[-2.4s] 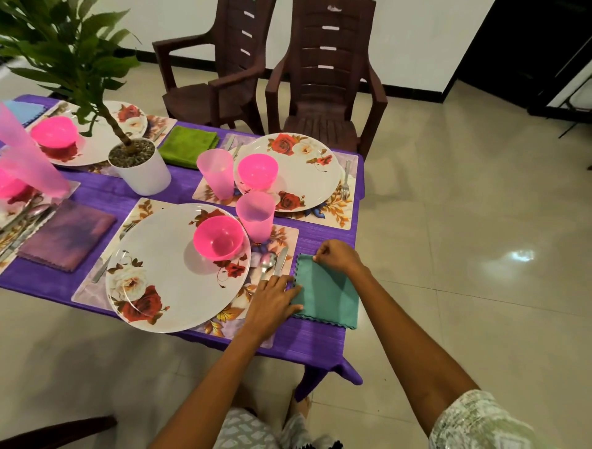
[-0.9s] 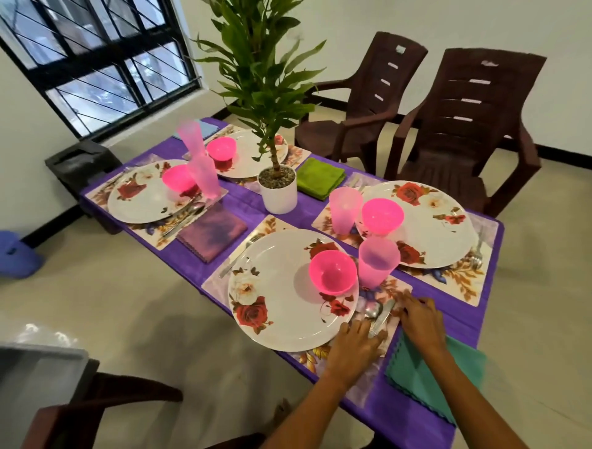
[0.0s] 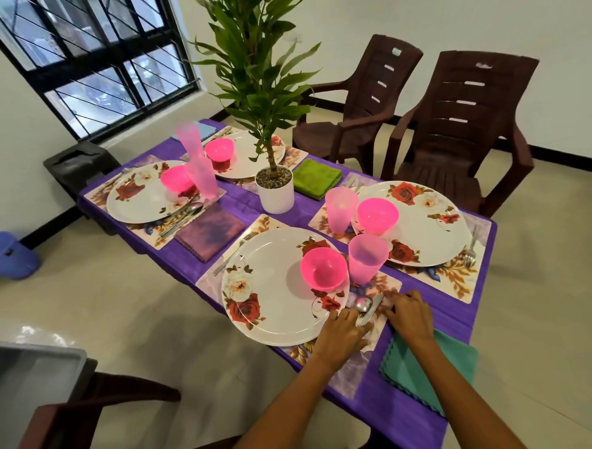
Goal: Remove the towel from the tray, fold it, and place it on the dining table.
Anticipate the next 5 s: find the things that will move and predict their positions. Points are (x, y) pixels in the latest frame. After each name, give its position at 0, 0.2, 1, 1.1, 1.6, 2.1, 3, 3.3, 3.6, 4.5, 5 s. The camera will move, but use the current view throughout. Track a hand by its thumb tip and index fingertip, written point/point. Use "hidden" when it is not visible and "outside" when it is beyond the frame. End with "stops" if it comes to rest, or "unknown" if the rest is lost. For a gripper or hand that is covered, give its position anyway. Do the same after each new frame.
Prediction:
teal folded towel: (431, 368) (431, 368) (427, 368) (422, 363) (425, 362) (428, 352) stops
left hand: (365, 359)/(368, 335) (364, 360)/(367, 336) (396, 343)/(384, 323) (390, 338)/(380, 317) (428, 400)/(424, 346) (425, 384)/(425, 340) (363, 352)/(369, 332) (360, 363)/(369, 344) (364, 353)/(366, 331) (331, 307)/(326, 298) (232, 256)/(232, 256)
right hand: (382, 305)/(387, 289) (381, 305)/(387, 291) (415, 328)/(421, 327) (409, 323)/(417, 325) (434, 336)/(435, 333) (437, 326)/(443, 329) (391, 307)/(390, 299) (379, 310)/(378, 300) (378, 306)/(378, 295) (326, 281)/(326, 280) (260, 238)/(258, 233)

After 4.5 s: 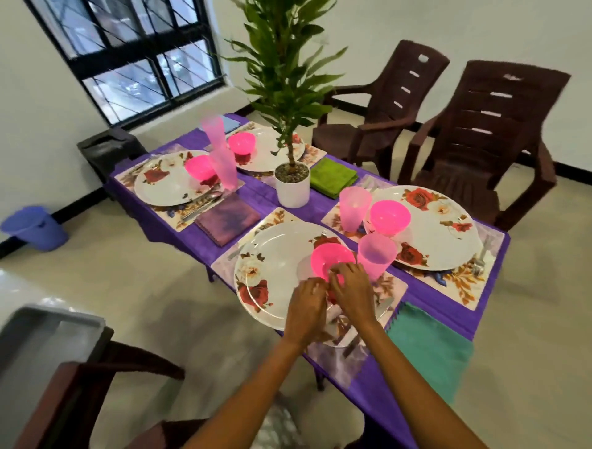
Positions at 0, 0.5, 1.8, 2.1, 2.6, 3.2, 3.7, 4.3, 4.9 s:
white floral plate: (289, 275) (289, 275) (290, 277) (288, 276) (293, 280) (294, 280) stops
pink plastic cup: (376, 255) (376, 255) (376, 255) (376, 255) (376, 255) (381, 258) (392, 266) stops
left hand: (335, 297)/(331, 289) (246, 244)/(245, 243) (234, 255)/(246, 239) (249, 241)/(252, 240) (257, 246)/(254, 244) (309, 239)/(316, 230) (325, 240)/(333, 234) (290, 228)/(295, 224) (292, 225)/(299, 220)
right hand: (333, 273)/(333, 273) (273, 228)/(272, 224) (269, 224)/(272, 224) (273, 226)/(270, 222) (283, 222)/(282, 216) (387, 259)/(403, 255) (408, 266)/(422, 262) (346, 311)/(354, 313) (348, 317)/(354, 312)

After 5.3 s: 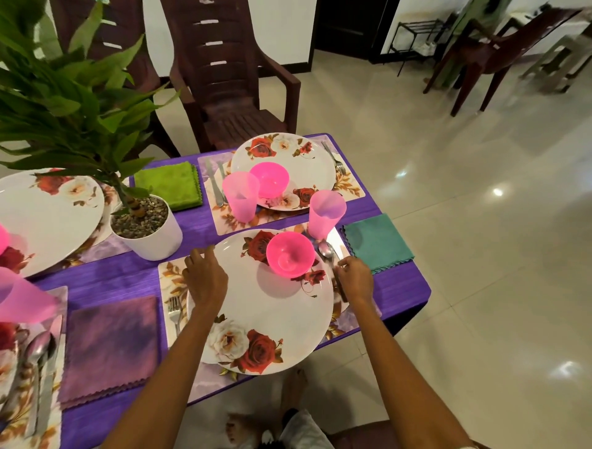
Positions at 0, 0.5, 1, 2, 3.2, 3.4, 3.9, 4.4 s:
left hand: (211, 269)/(208, 251) (217, 271)/(214, 254) (218, 272)/(214, 254) outside outside outside outside outside
right hand: (337, 267)/(341, 265) (344, 267)/(344, 257) (350, 266)/(351, 260) (41, 338)/(34, 331) (3, 398)/(22, 378) outside/(13, 399) outside outside

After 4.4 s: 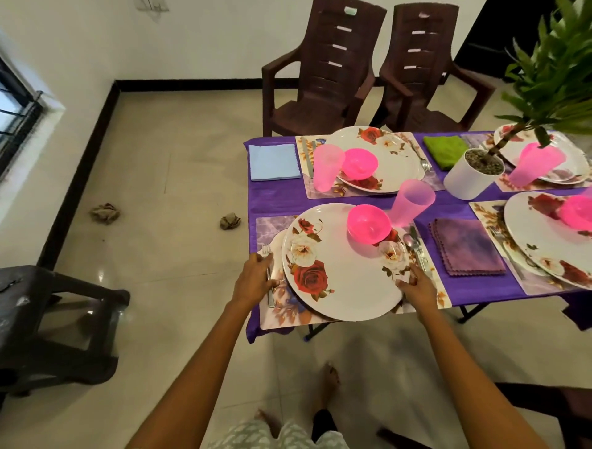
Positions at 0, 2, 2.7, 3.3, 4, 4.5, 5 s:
left hand: (278, 282)/(271, 253) (410, 264)/(412, 249) (412, 271)/(406, 241) (412, 272)/(410, 234) (417, 252)/(406, 237) (439, 256)/(445, 241) (451, 226)/(438, 219)
right hand: (397, 281)/(409, 266) (423, 258)/(421, 254) (423, 261)/(422, 251) (427, 273)/(426, 264) (393, 221)/(409, 202) (462, 257)/(468, 248) (464, 256)/(466, 263)

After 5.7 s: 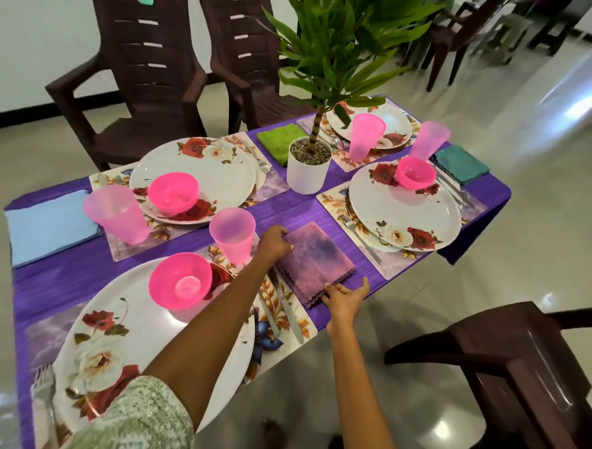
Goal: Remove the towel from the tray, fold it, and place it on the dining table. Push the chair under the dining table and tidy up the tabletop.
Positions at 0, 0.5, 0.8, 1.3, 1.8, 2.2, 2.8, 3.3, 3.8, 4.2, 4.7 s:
left hand: (292, 248)/(287, 235) (297, 242)/(292, 230) (298, 243)/(293, 220) (324, 249)/(317, 227) (327, 244)/(319, 223) (331, 240)/(322, 218) (289, 232)/(290, 220) (323, 313)/(324, 296) outside outside outside
right hand: (324, 285)/(362, 278) (336, 275)/(349, 263) (336, 271)/(353, 259) (332, 262)/(343, 247) (342, 244)/(352, 244) (344, 247)/(348, 249) (350, 249)/(353, 250) (340, 315)/(340, 305) outside outside outside

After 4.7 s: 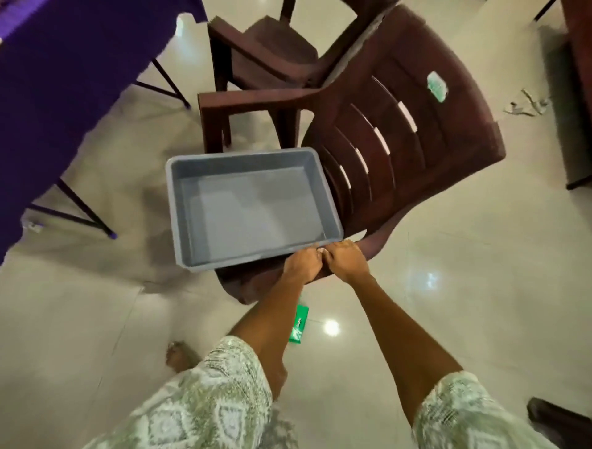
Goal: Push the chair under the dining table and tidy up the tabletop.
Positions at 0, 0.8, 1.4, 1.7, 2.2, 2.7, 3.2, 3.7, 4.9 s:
brown plastic armchair: (338, 176) (276, 174) (216, 207) (213, 215) (183, 225) (247, 191) (251, 195) (251, 192) (299, 99)
brown plastic armchair: (291, 51) (291, 51) (291, 51) (291, 51) (291, 51) (291, 51) (291, 51) (291, 51) (319, 47)
left hand: (319, 250)/(313, 253) (191, 231)/(185, 232) (117, 256)/(116, 256) (88, 259)/(77, 242) (142, 270)/(114, 257) (321, 232)/(295, 203) (318, 220)/(295, 221) (325, 216)/(297, 210) outside
right hand: (325, 249)/(326, 253) (217, 239)/(231, 256) (118, 265)/(144, 279) (157, 270)/(185, 276) (267, 159)/(268, 151) (293, 150)/(299, 138) (317, 155)/(322, 138) (317, 146)/(320, 141) outside

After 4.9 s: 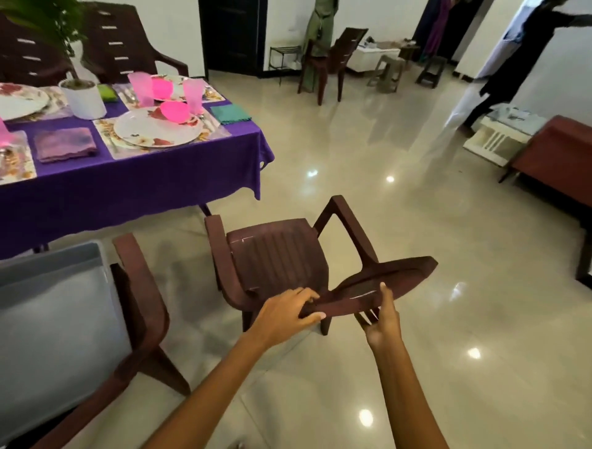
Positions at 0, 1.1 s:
brown plastic armchair: (310, 273) (279, 277)
left hand: (323, 310)/(317, 294) (315, 319)/(312, 306)
right hand: (376, 283)/(371, 290) (354, 288)/(356, 282)

